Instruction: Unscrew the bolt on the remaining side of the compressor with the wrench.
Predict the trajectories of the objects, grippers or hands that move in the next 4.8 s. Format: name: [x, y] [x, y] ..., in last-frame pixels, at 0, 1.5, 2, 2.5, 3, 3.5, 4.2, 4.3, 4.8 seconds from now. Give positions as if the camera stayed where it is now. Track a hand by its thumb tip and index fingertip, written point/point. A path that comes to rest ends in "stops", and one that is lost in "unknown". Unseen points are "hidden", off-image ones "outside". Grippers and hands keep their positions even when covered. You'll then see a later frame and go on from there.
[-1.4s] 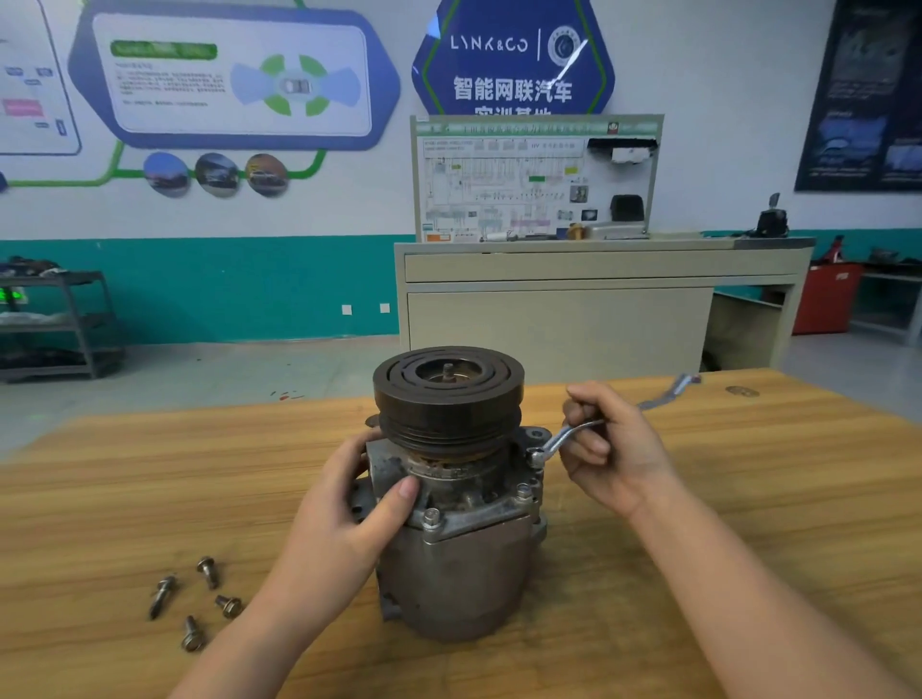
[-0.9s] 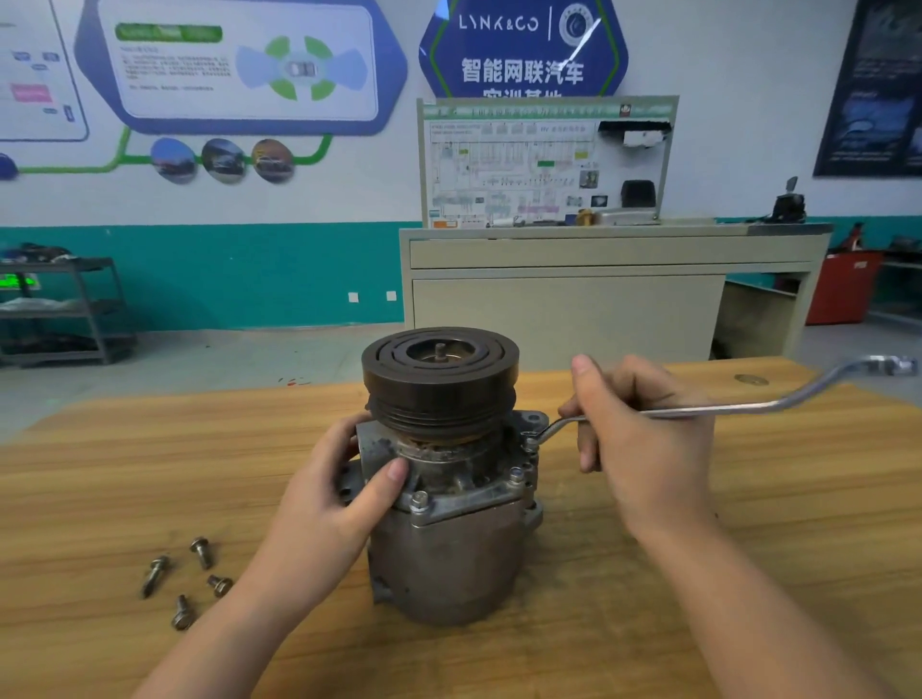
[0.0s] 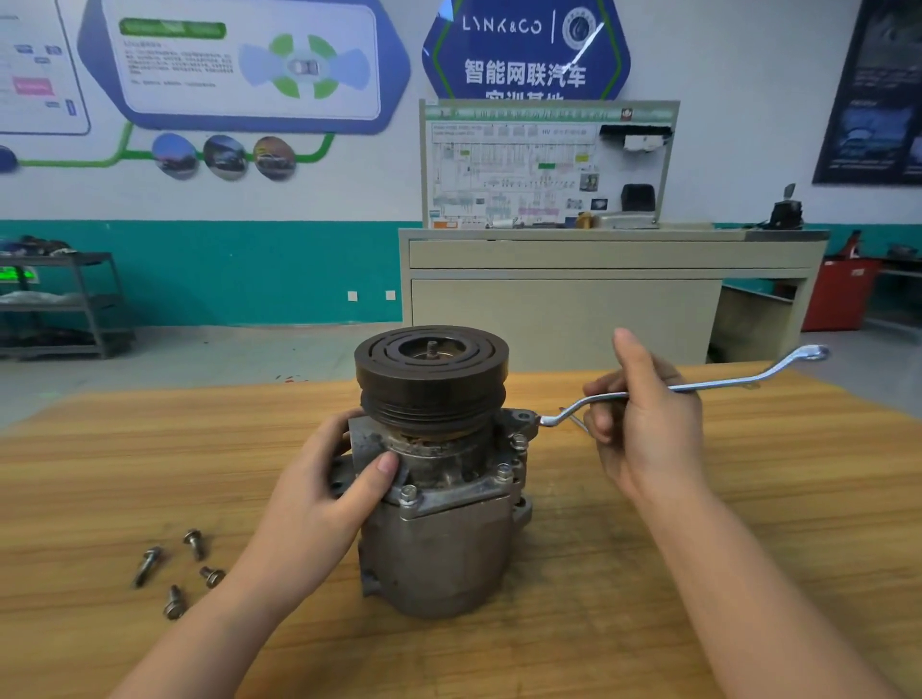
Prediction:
silver offset ring wrench: [673, 389] [653, 396] [654, 432] [664, 429] [615, 374] [619, 380] [586, 395] [589, 393] [620, 395]
right hand: [621, 327]/[611, 371] [618, 337]/[607, 382] [569, 361]/[581, 432] [574, 364]/[568, 422] [606, 338]/[596, 356] [568, 374]/[549, 382] [576, 375]/[559, 379] [583, 372]/[567, 381] [554, 385]/[546, 400]

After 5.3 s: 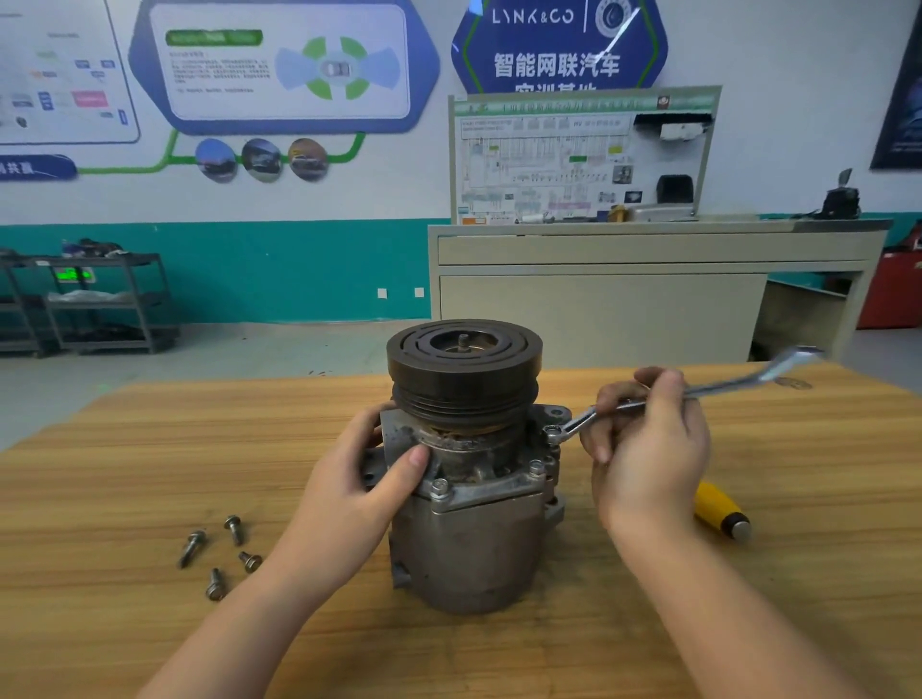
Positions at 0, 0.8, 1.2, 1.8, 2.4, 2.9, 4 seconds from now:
silver offset ring wrench: [663, 398] [701, 381] [643, 434] [649, 382] [534, 490] [627, 453] [702, 385]
right hand: [669, 370]/[631, 375] [662, 360]/[628, 380] [595, 407]/[569, 418] [650, 359]/[625, 373] [513, 435]/[510, 440] [573, 415]/[546, 424] [663, 340]/[653, 367]

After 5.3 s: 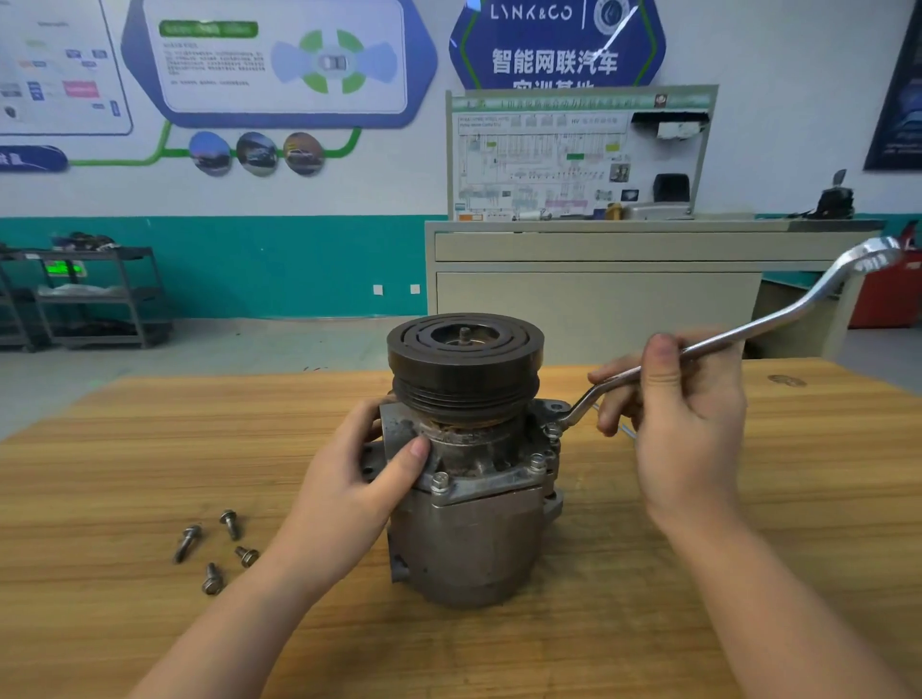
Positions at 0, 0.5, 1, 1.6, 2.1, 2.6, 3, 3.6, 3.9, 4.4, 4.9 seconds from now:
silver offset ring wrench: [691, 350] [678, 449] [630, 379] [671, 388] [644, 373] [687, 364] [659, 416] [620, 385] [665, 382] [625, 453] [639, 373]
right hand: [663, 327]/[660, 346] [612, 401]/[584, 405] [617, 357]/[616, 360] [617, 372]/[604, 390] [643, 351]/[622, 360] [701, 337]/[665, 358] [605, 387]/[579, 406] [631, 359]/[607, 372] [679, 351]/[643, 373] [568, 409]/[555, 424] [651, 345]/[625, 364]

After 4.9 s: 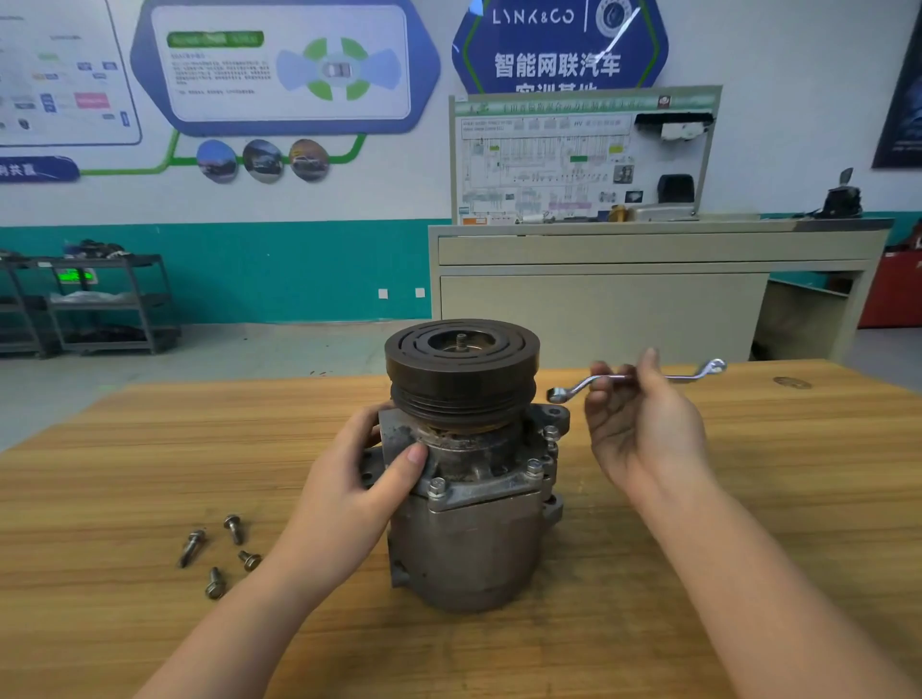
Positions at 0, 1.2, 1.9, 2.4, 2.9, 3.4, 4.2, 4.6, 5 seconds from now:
silver offset ring wrench: [637, 378] [625, 387] [604, 402] [610, 408] [609, 408] [608, 410] [604, 414] [675, 374] [625, 415]
steel hex bolt: [550, 432] [550, 432] [546, 432] [550, 432] [550, 433] [548, 429] [548, 427] [577, 382] [486, 461]
left hand: [421, 451]/[423, 414] [424, 450]/[426, 416] [425, 450]/[424, 413] [428, 450]/[427, 410] [422, 453]/[424, 412] [421, 451]/[423, 413] [422, 448]/[424, 407] [424, 444]/[403, 427] [509, 487]/[483, 480]
right hand: [649, 349]/[623, 369] [626, 358]/[615, 374] [526, 445]/[538, 432] [549, 439]/[530, 425] [551, 438]/[538, 428] [541, 437]/[541, 428] [537, 445]/[536, 428] [576, 406]/[590, 394] [468, 503]/[507, 480]

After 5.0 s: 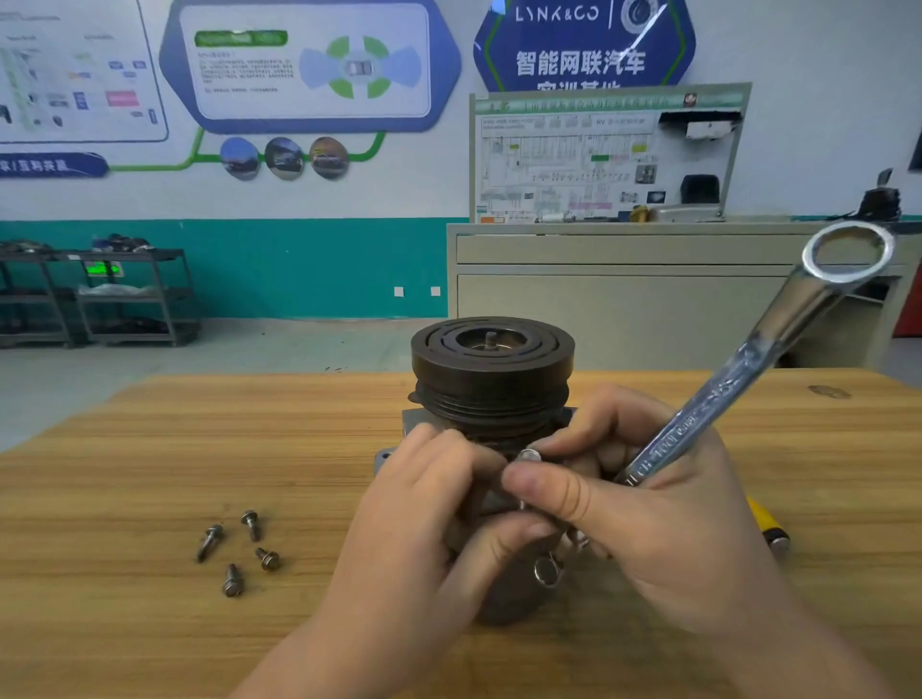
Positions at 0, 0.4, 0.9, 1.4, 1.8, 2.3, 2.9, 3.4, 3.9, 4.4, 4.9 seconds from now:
silver offset ring wrench: [684, 424] [763, 408] [761, 479] [768, 520] [634, 400] [759, 377] [559, 473] [658, 383] [581, 356] [690, 351] [664, 416]
metal compressor with pulley: [493, 440] [493, 440] [493, 440] [491, 475] [491, 472] [488, 457] [467, 461] [456, 458] stops
steel hex bolt: [527, 468] [259, 445] hidden hidden hidden [298, 502] stops
steel hex bolt: [565, 474] [565, 474] [567, 476] [566, 472] [566, 475] [574, 427] [563, 424] [558, 422] [557, 426] [553, 419] [550, 417]
left hand: [548, 497]/[516, 487] [288, 426]/[293, 459] [330, 444]/[291, 464] [472, 510]/[452, 401] [457, 484]/[443, 394] [506, 476]/[431, 407] [396, 380]/[427, 383] [463, 486]/[444, 376] [459, 478]/[449, 379] stops
right hand: [508, 514]/[548, 490] [775, 328]/[690, 378] [727, 394]/[643, 443] [778, 422]/[667, 463] [633, 349]/[606, 361] [726, 350]/[720, 361] [526, 444]/[521, 432] [642, 383]/[645, 367] [564, 346]/[556, 347] [659, 335]/[658, 346] [605, 393]/[595, 382]

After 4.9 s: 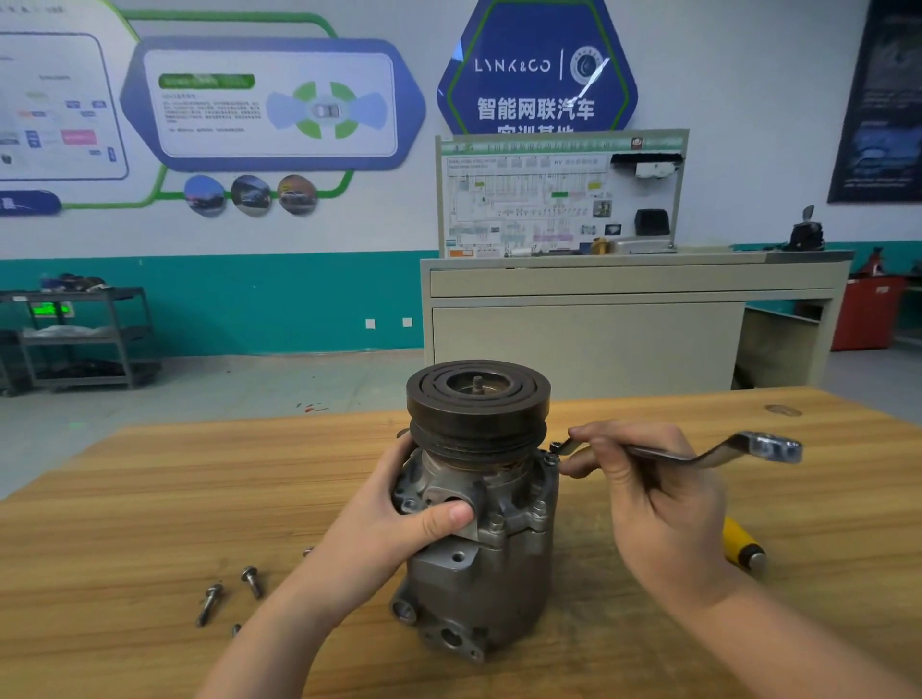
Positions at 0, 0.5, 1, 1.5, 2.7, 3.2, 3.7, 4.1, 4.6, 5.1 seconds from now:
silver offset ring wrench: [655, 454] [693, 479] [606, 402] [690, 430] [646, 405] [638, 512] [655, 422] [701, 430] [643, 509] [670, 426]
metal compressor with pulley: [477, 509] [474, 510] [473, 508] [483, 508] [478, 506] [495, 506] stops
left hand: [475, 523]/[449, 422] [475, 524]/[446, 420] [477, 523]/[448, 420] [477, 522]/[448, 420] [476, 521]/[448, 421] [479, 525]/[447, 421] [512, 509]/[475, 427] [500, 507]/[472, 432] [497, 507]/[474, 435] [499, 507]/[466, 433]
right hand: [602, 435]/[591, 425] [657, 436]/[637, 449] [591, 385]/[589, 390] [654, 396]/[623, 413] [584, 373]/[598, 400] [549, 429]/[601, 479] [582, 396]/[599, 428] [601, 398]/[623, 446] [558, 428]/[607, 482] [610, 388]/[634, 421]

